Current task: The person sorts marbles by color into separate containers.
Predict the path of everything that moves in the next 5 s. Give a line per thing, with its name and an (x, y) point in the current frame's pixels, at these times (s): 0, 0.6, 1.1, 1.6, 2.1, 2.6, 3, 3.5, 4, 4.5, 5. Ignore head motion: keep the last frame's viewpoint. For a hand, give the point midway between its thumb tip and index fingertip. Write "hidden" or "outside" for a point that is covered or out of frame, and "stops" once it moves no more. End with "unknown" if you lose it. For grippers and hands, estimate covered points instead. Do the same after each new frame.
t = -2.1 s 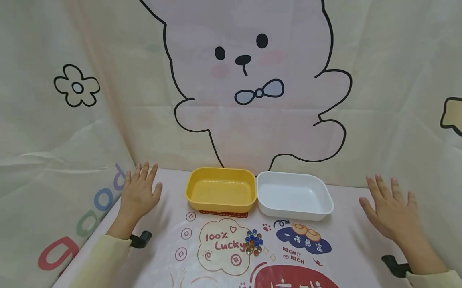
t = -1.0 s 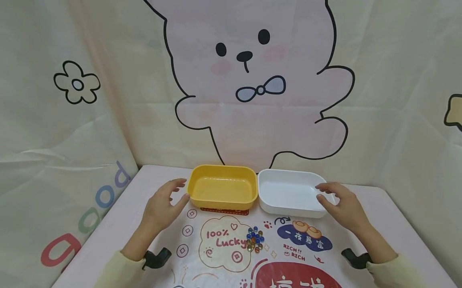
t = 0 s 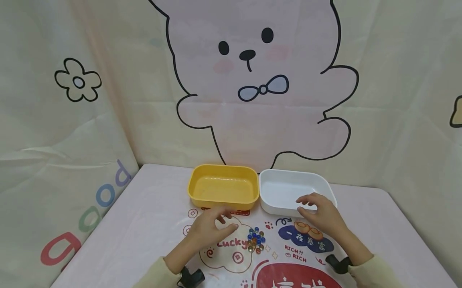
blue glass marble: (251, 230) (251, 230) (251, 230) (252, 230) (252, 231) (251, 231) (251, 231) (248, 224) (243, 202) (239, 188) (233, 181)
left hand: (239, 219) (252, 233) (254, 236) (253, 238) (254, 238) (253, 238) (253, 238) (250, 226) (246, 204) (242, 190) (235, 183)

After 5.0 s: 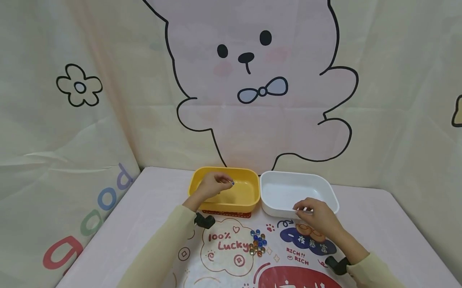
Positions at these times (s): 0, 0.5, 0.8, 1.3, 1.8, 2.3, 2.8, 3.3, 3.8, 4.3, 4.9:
blue glass marble: (233, 183) (230, 184) (230, 186) (228, 189) (228, 190) hidden hidden hidden (224, 181) stops
left hand: (235, 185) (233, 186) (233, 187) (232, 190) (232, 192) (232, 190) (232, 185) (240, 192) (250, 208) (258, 225) (257, 233)

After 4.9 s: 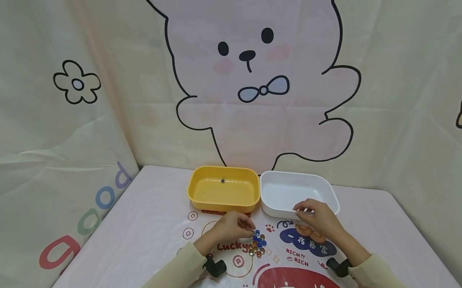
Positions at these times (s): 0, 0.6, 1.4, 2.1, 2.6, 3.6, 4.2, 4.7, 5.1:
blue glass marble: (253, 233) (253, 232) (252, 233) (252, 230) (249, 216) (238, 190) (233, 186) (232, 188) (231, 189)
left hand: (257, 234) (256, 236) (256, 237) (256, 231) (252, 219) (241, 192) (237, 188) stops

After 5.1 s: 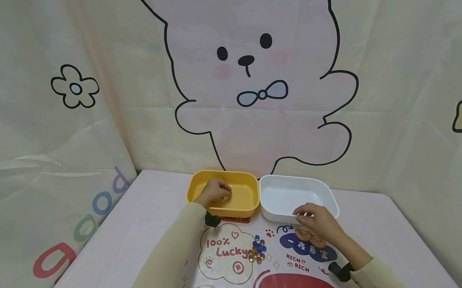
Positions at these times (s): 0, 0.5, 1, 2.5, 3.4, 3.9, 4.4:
left hand: (234, 194) (233, 196) (237, 190) (260, 225) (262, 238) stops

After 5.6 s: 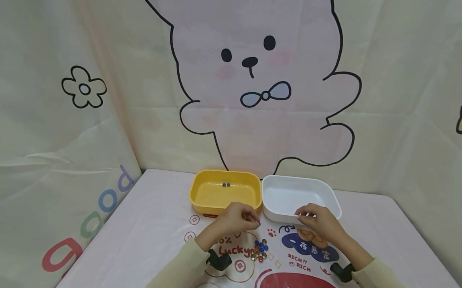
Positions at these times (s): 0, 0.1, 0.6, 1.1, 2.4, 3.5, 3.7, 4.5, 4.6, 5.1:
blue glass marble: (258, 224) (258, 222) (248, 202) (241, 192) hidden hidden hidden (230, 184) stops
left hand: (262, 226) (261, 223) (252, 204) (244, 193) (235, 196) (239, 194) (241, 195) (255, 213) (257, 217) (262, 234)

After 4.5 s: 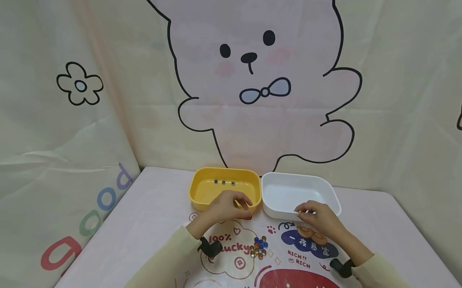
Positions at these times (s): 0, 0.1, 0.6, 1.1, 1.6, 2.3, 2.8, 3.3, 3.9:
blue glass marble: (256, 239) (256, 239) (256, 239) (256, 239) (257, 239) (257, 238) (258, 235) (254, 216) (243, 193)
left hand: (255, 211) (257, 215) (262, 232) (260, 237) (260, 241) (260, 242) (262, 236) (259, 219) (246, 196)

